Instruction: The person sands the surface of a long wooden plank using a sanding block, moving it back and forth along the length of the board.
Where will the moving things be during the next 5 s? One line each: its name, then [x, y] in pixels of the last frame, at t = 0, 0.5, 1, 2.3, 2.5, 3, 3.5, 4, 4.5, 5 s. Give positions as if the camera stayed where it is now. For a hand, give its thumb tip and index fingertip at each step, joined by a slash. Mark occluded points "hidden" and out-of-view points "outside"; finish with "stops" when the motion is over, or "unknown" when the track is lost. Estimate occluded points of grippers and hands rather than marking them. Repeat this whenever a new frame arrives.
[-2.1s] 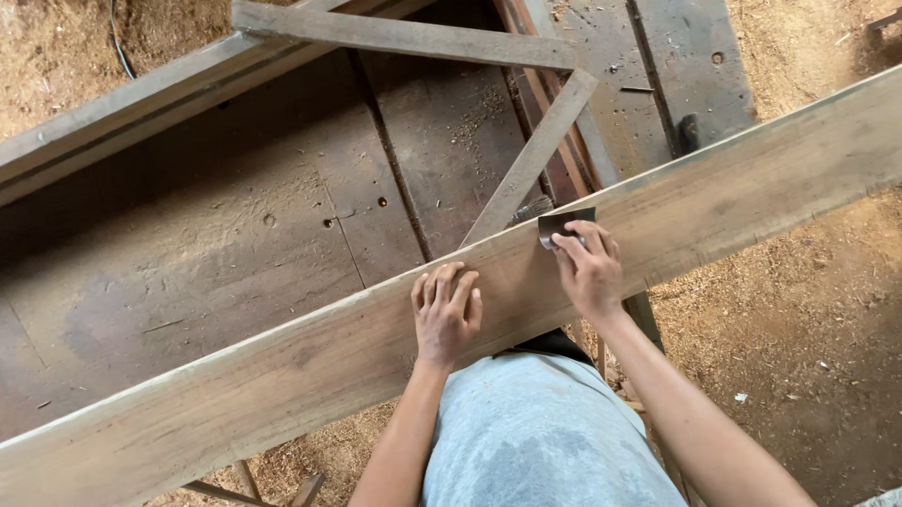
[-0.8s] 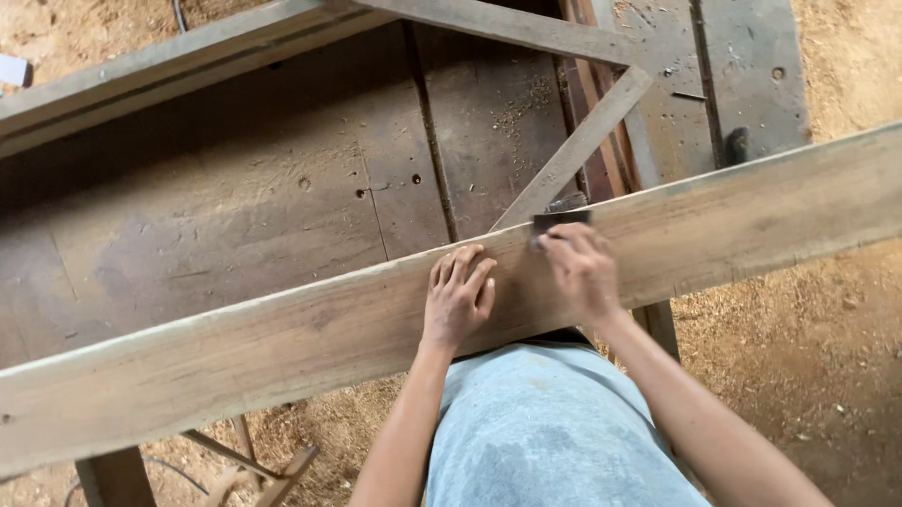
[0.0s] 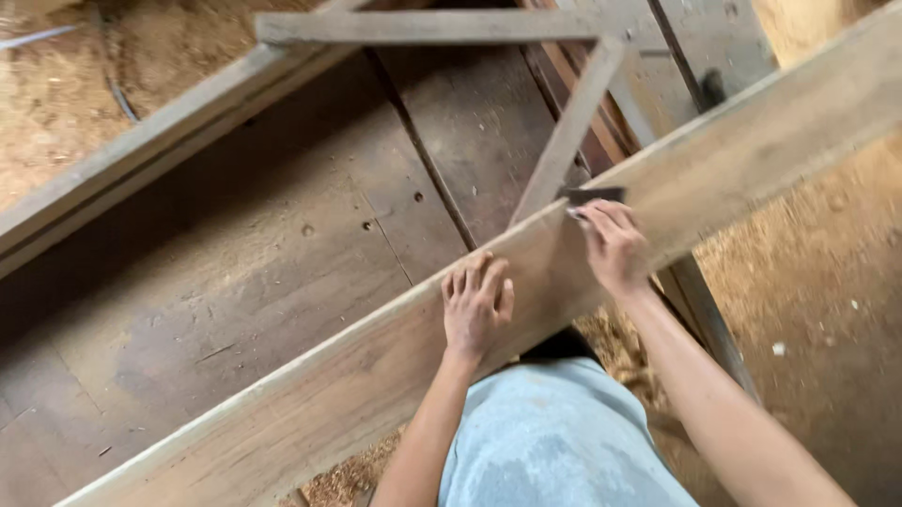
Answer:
dark sandpaper piece: [593, 201] [560, 235] [549, 271] [636, 253] [597, 296] [591, 291] [587, 298] [516, 328] [552, 304] [505, 315]
left hand: [507, 285]/[500, 263] [504, 291]/[499, 273] [506, 293]/[502, 276] [545, 317]/[543, 292] [536, 321]/[533, 294] [539, 328]/[534, 301] [505, 342]/[500, 321] [480, 343]/[483, 321] [467, 340]/[471, 322] [466, 333]/[468, 318]
right hand: [569, 231]/[564, 222] [567, 263]/[557, 254] [567, 286]/[558, 276] [615, 286]/[611, 282] [614, 312]/[609, 306] [591, 323]/[585, 316] [584, 330]/[574, 323] [534, 354]/[529, 349] [531, 335]/[528, 327] [520, 335]/[517, 330]

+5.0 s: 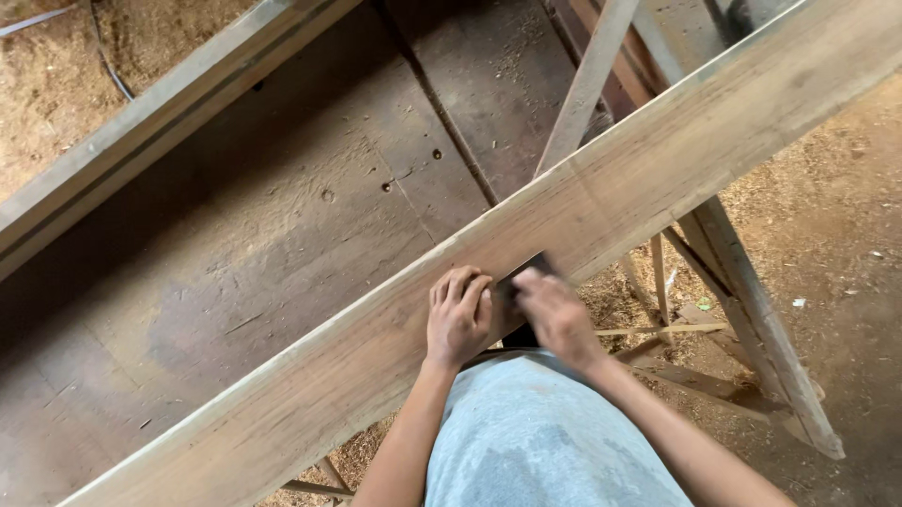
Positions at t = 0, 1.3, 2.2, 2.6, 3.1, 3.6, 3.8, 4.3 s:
dark sandpaper piece: [524, 275] [556, 201] [501, 218] [501, 201] [487, 204] [521, 176] [475, 232] [489, 216]
left hand: [487, 294]/[488, 279] [486, 284]/[479, 255] [466, 279]/[461, 257] [459, 280]/[459, 263] [457, 282]/[458, 267] [455, 282]/[456, 268] [453, 287]/[454, 267] [445, 284]/[441, 271]
right hand: [540, 294]/[537, 289] [535, 240]/[533, 231] [507, 234]/[502, 225] [510, 213]/[490, 199] [491, 213]/[475, 214] [501, 203]/[483, 195] [493, 235]/[474, 227] [491, 234]/[472, 228]

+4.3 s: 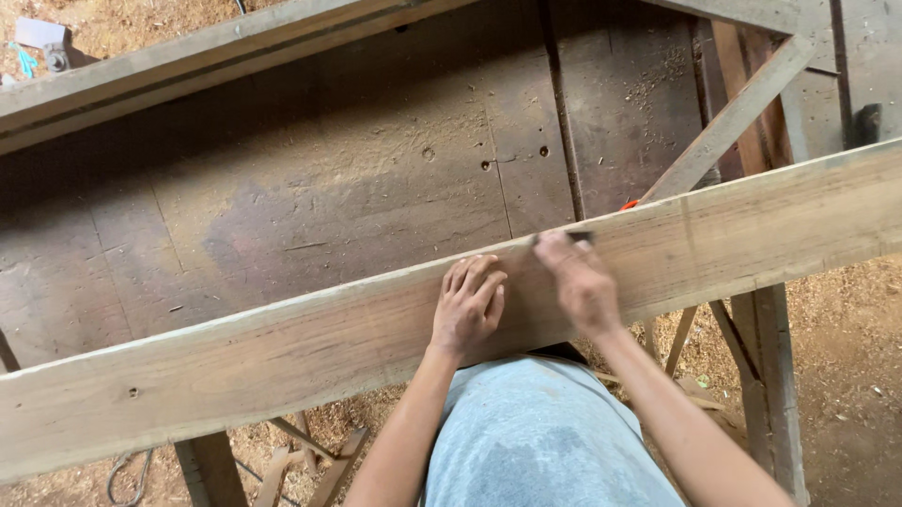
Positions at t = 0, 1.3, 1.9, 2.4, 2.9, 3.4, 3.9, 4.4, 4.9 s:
dark sandpaper piece: [564, 241] [591, 279] [585, 310] [606, 329] [542, 343] [581, 338] [603, 295] [538, 255] [531, 253]
left hand: [498, 290]/[499, 276] [477, 298]/[482, 273] [493, 334]/[504, 307] [487, 330]/[499, 305] [484, 329]/[498, 305] [484, 331]/[498, 307] [477, 308]/[478, 285] [482, 302]/[482, 282] [484, 300]/[485, 281]
right hand: [559, 259]/[542, 246] [561, 297]/[553, 279] [569, 328]/[564, 301] [576, 338]/[579, 316] [540, 357]/[537, 334] [556, 351]/[551, 324] [579, 308]/[576, 284] [550, 270]/[531, 252] [535, 271]/[508, 256]

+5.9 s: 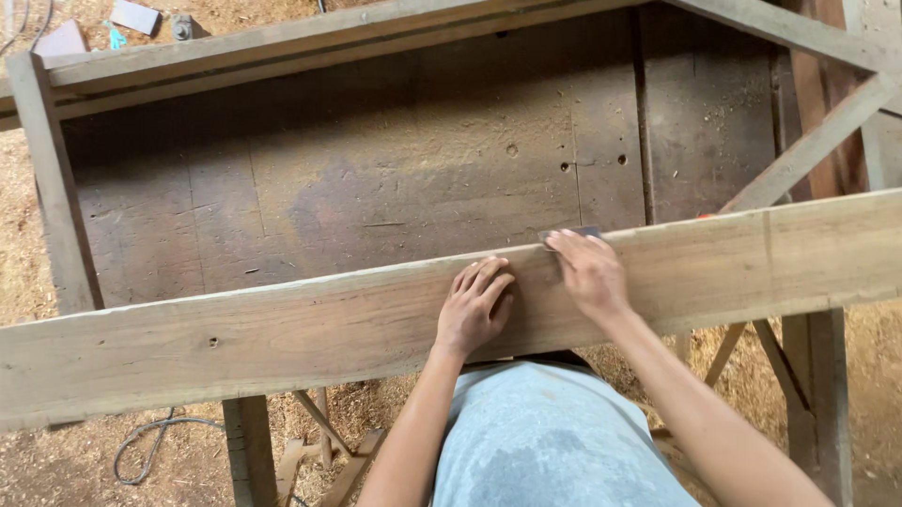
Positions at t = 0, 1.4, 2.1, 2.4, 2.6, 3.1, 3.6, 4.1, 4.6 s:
dark sandpaper piece: [571, 237] [576, 275] [561, 303] [586, 289] [575, 305] [610, 299] [577, 344] [596, 338] [597, 334]
left hand: [507, 298]/[508, 278] [513, 311]/[520, 287] [513, 316]/[519, 291] [513, 316]/[517, 291] [515, 316]/[519, 292] [518, 325]/[526, 296] [517, 326]/[524, 297] [502, 341]/[513, 314] [495, 347]/[509, 314]
right hand: [560, 242]/[550, 232] [564, 296]/[553, 280] [570, 315]/[554, 299] [582, 314]/[573, 292] [564, 318]/[546, 304] [585, 319]/[583, 298] [582, 368]/[574, 348] [578, 366]/[571, 345] [562, 353]/[563, 335]

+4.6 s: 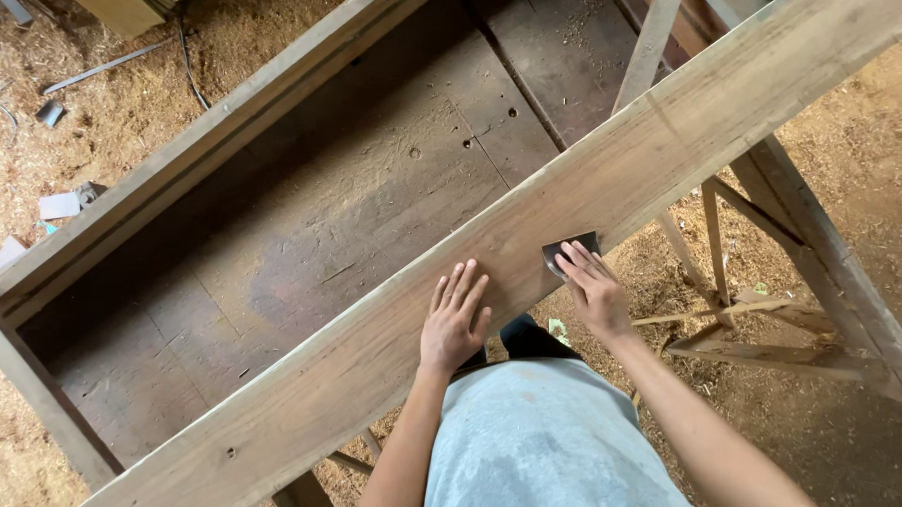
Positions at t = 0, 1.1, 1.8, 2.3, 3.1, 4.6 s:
dark sandpaper piece: [571, 253] [520, 305] [532, 297] [538, 278] [493, 306] [464, 321]
left hand: [487, 310]/[484, 276] [486, 323]/[484, 290] [466, 321]/[461, 306] [467, 313]/[462, 302] [421, 335]/[420, 327] [392, 361]/[395, 341]
right hand: [551, 287]/[543, 271] [516, 324]/[508, 308] [520, 309]/[517, 288] [524, 299]/[525, 284] [490, 325]/[485, 312] [457, 333]/[457, 322]

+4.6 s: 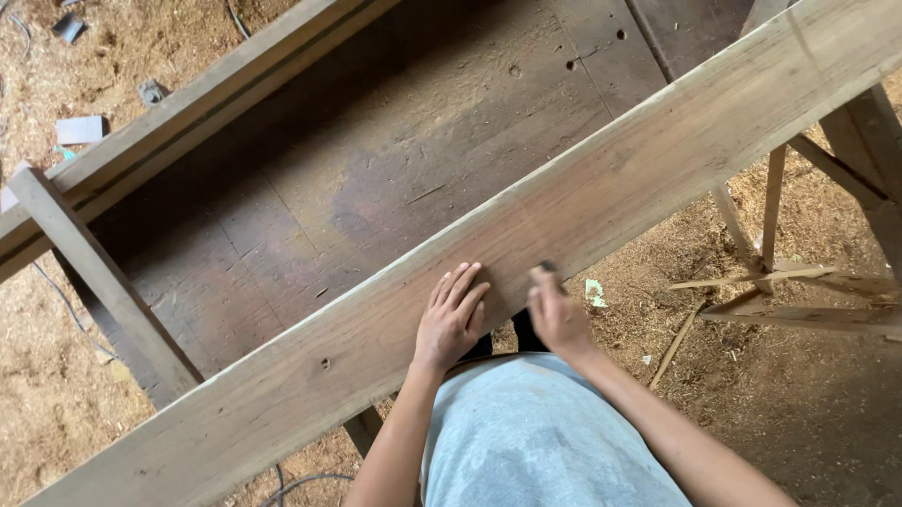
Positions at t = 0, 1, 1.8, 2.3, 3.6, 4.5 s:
dark sandpaper piece: [547, 270] [549, 267] [556, 227] [527, 233] [466, 241] [485, 268]
left hand: [481, 304]/[485, 284] [491, 312]/[491, 302] [474, 308]/[469, 288] [472, 304]/[464, 281] [440, 296]/[432, 266] [420, 325]/[411, 295]
right hand: [541, 282]/[537, 272] [534, 288]/[518, 277] [529, 252]/[524, 246] [520, 251]/[506, 241] [487, 250]/[469, 243] [481, 288]/[468, 279]

